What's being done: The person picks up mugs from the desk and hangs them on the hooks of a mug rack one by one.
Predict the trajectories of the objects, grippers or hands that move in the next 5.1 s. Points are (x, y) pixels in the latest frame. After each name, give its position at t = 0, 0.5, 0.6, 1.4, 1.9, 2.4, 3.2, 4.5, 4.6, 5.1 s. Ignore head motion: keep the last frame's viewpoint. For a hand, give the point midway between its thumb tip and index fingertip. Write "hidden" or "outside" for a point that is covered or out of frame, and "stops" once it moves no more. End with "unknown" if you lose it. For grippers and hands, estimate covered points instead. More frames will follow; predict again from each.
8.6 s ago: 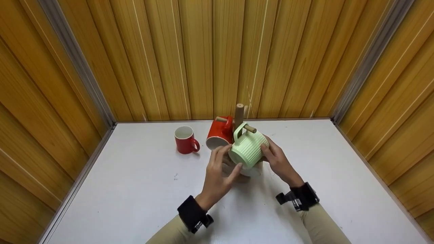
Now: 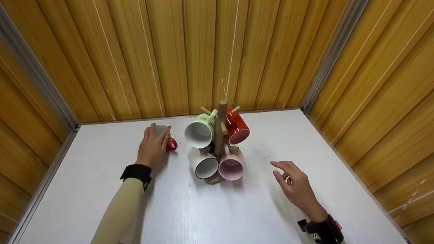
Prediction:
small red mug with white interior: (163, 138) (163, 139) (163, 139) (163, 139) (163, 138) (162, 139) (159, 142) (165, 145) (165, 146) (172, 151)
left hand: (173, 134) (173, 133) (173, 134) (173, 132) (173, 133) (173, 133) (165, 133) (156, 135) (155, 136) (161, 142)
right hand: (276, 170) (278, 174) (278, 175) (280, 175) (281, 176) (282, 177) (282, 177) (265, 175) (261, 174) (240, 168)

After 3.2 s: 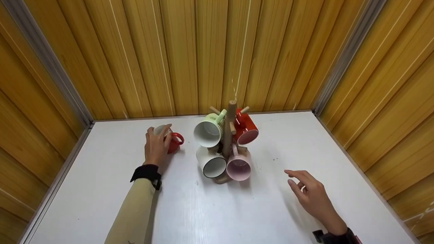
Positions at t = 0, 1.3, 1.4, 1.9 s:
small red mug with white interior: (169, 140) (174, 143) (174, 144) (181, 149)
left hand: (175, 131) (166, 132) (165, 134) (171, 139)
right hand: (291, 180) (274, 177) (269, 175) (248, 168)

